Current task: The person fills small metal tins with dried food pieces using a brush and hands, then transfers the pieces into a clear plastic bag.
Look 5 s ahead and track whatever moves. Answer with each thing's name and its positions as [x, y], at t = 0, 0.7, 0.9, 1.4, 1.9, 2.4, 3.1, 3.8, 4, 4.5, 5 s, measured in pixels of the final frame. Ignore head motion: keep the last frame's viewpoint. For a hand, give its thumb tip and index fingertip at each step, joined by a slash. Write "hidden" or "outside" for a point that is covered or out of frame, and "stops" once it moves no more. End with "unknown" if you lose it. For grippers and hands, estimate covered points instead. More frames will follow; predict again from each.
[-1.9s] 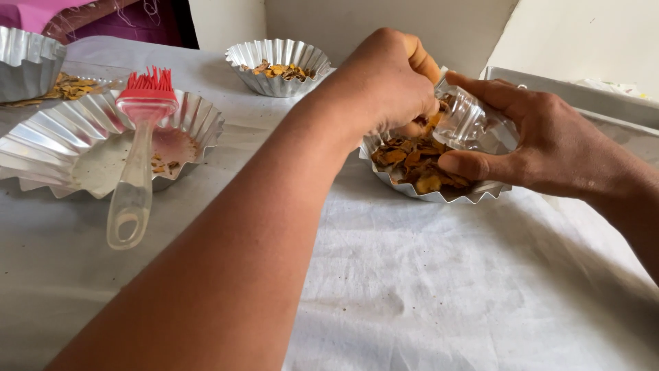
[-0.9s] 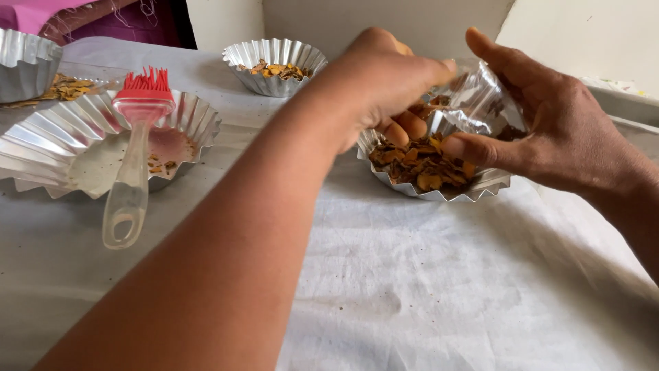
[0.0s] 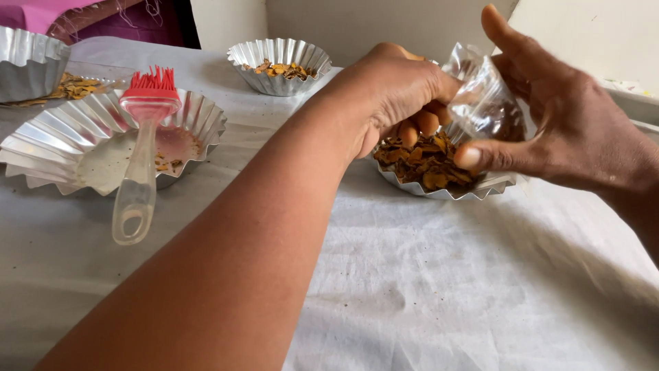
clear plastic bag: [484, 103] [520, 71] [500, 94] [503, 110] [479, 118] [475, 119] [477, 112] [491, 98] [492, 97] [501, 95] [503, 100]
bunch of dried orange-brown food pieces: [424, 165] [447, 173] [454, 167] [431, 149] [432, 114] [434, 108] [436, 112] [423, 158] [423, 158] [423, 158] [451, 161]
left hand: [480, 96]/[452, 112] [460, 162]/[448, 143] [448, 191]/[431, 169] [404, 127]/[407, 131] [436, 103]/[408, 86] [438, 85]/[431, 100] [439, 83]/[451, 87] [442, 73]/[471, 32] [475, 67]/[461, 51] outside/[502, 122] [421, 169]/[417, 162]
right hand: [472, 160]/[492, 18] [493, 108]/[495, 70] [480, 135]/[479, 94] [486, 152]/[473, 95] [474, 169]/[471, 65] [460, 167]/[463, 69] [457, 166]/[450, 80] [459, 147]/[461, 106] [457, 149]/[461, 105] [460, 140]/[483, 114] [476, 144]/[473, 78]

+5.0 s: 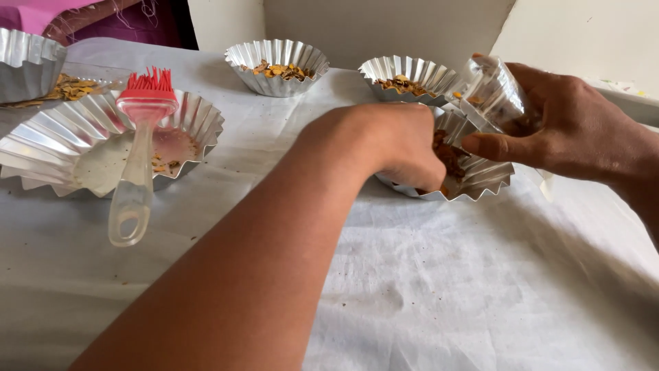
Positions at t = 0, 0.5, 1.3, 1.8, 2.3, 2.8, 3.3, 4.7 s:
clear plastic bag: [496, 99] [499, 110] [483, 119] [494, 115] [502, 121] [502, 97] [517, 95] [497, 100]
bunch of dried orange-brown food pieces: [445, 160] [447, 168] [453, 107] [477, 92] [423, 164] [423, 164] [423, 164] [449, 165]
left hand: [415, 168]/[411, 161] [421, 181]/[413, 164] [415, 97]/[423, 98] [466, 84]/[473, 60] [543, 39]/[515, 147] [490, 91]/[462, 93] [515, 90]/[512, 113] [419, 145]/[422, 144]
right hand: [470, 142]/[467, 77] [473, 156]/[460, 89] [475, 167]/[463, 71] [459, 161]/[464, 114] [458, 153]/[468, 88] [467, 149]/[471, 51] [467, 138]/[498, 19] [472, 150]/[471, 120]

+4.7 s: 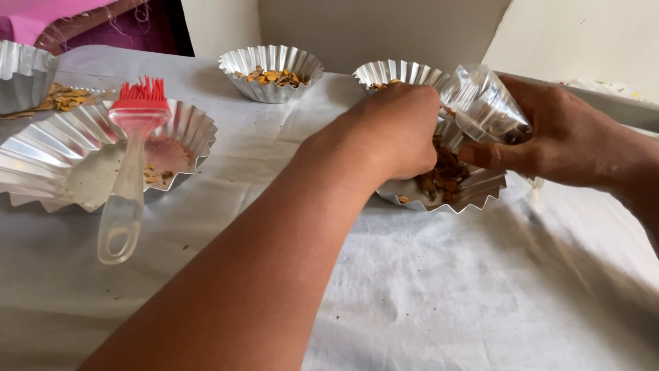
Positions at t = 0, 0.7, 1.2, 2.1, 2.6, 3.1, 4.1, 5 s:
clear plastic bag: [489, 107] [506, 97] [499, 104] [480, 123] [477, 115] [481, 104] [478, 112] [477, 114]
bunch of dried orange-brown food pieces: [443, 173] [445, 172] [444, 175] [446, 106] [444, 104] [451, 95] [439, 175] [443, 105]
left hand: [413, 153]/[416, 152] [451, 196]/[425, 170] [408, 174]/[413, 175] [426, 110]/[438, 87] [407, 97]/[423, 88] [436, 86]/[445, 49] [399, 167]/[403, 169] [444, 79]/[423, 85]
right hand: [466, 157]/[465, 126] [480, 143]/[490, 122] [478, 151]/[486, 130] [462, 170]/[451, 90] [457, 171]/[455, 115] [456, 157]/[477, 126] [457, 163]/[454, 121] [450, 166]/[461, 126]

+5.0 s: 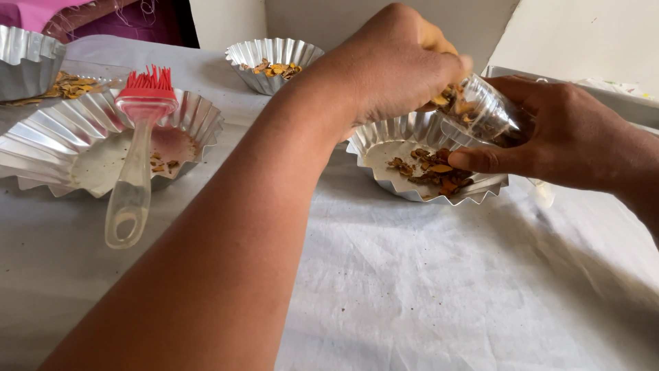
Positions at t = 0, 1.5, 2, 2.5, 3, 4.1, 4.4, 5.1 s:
clear plastic bag: [486, 113] [493, 109] [498, 107] [517, 100] [515, 105] [509, 118] [509, 110] [502, 112]
bunch of dried orange-brown food pieces: [453, 103] [430, 172] [430, 172] [454, 185] [426, 186] [424, 186] [410, 177] [410, 177]
left hand: [455, 77]/[434, 83] [489, 115]/[469, 108] [496, 101]/[492, 108] [443, 171]/[440, 181] [430, 159]/[428, 154] [413, 167]/[424, 160] [455, 80]/[459, 79] [486, 61]/[451, 63]
right hand: [457, 165]/[469, 125] [452, 168]/[462, 109] [464, 167]/[459, 59] [487, 140]/[482, 89] [484, 146]/[484, 112] [480, 162]/[480, 123] [472, 157]/[488, 110] [458, 158]/[481, 132]

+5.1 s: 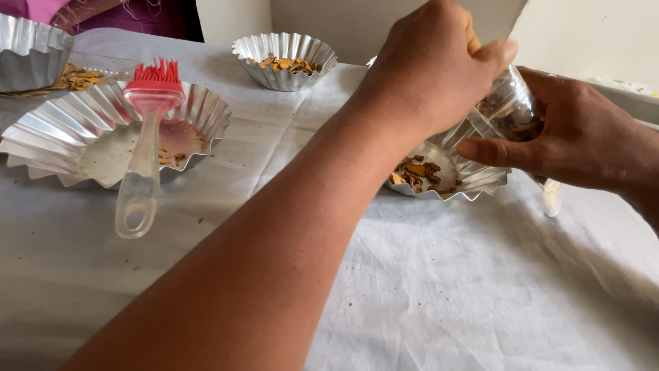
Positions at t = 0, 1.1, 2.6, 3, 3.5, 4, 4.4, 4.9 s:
clear plastic bag: [511, 108] [518, 96] [513, 108] [514, 109] [503, 113] [504, 111] [519, 107] [519, 100]
bunch of dried orange-brown food pieces: [416, 173] [416, 173] [429, 184] [423, 182] [478, 76] [484, 95] [520, 124] [521, 118]
left hand: [496, 55]/[461, 57] [516, 103]/[470, 108] [447, 186]/[422, 174] [432, 163]/[441, 147] [489, 94]/[467, 71] [463, 91]/[477, 87] [469, 79]/[494, 68] [496, 109]/[481, 108]
right hand: [465, 154]/[488, 129] [471, 142]/[478, 50] [479, 151]/[471, 95] [479, 152]/[473, 102] [469, 159]/[483, 117] [467, 156]/[483, 124] [466, 154]/[491, 127] [474, 147]/[480, 49]

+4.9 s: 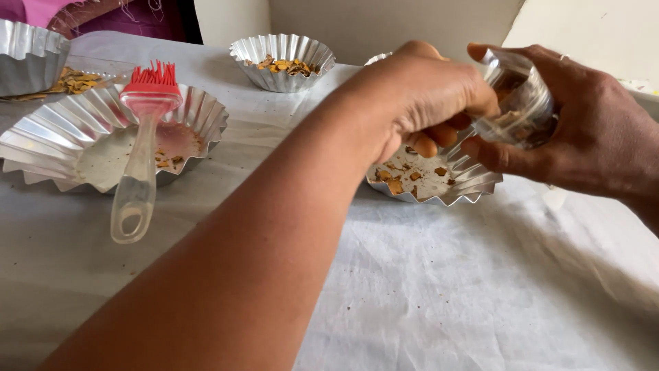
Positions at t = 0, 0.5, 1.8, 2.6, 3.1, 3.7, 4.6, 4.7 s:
bunch of dried orange-brown food pieces: [520, 118] [509, 117] [520, 112] [517, 119] [518, 119] [506, 118] stops
left hand: [494, 110]/[479, 109] [470, 89]/[444, 98] [445, 170]/[435, 153] [420, 172]/[430, 163] [420, 147]/[422, 151] [451, 61]/[452, 40] [419, 138]/[423, 135] [432, 72]/[428, 58]
right hand: [473, 148]/[478, 49] [467, 148]/[474, 70] [477, 140]/[488, 72] [474, 147]/[477, 85] [474, 150]/[477, 88] [463, 156]/[504, 140] [470, 154]/[468, 95] [467, 153]/[468, 97]

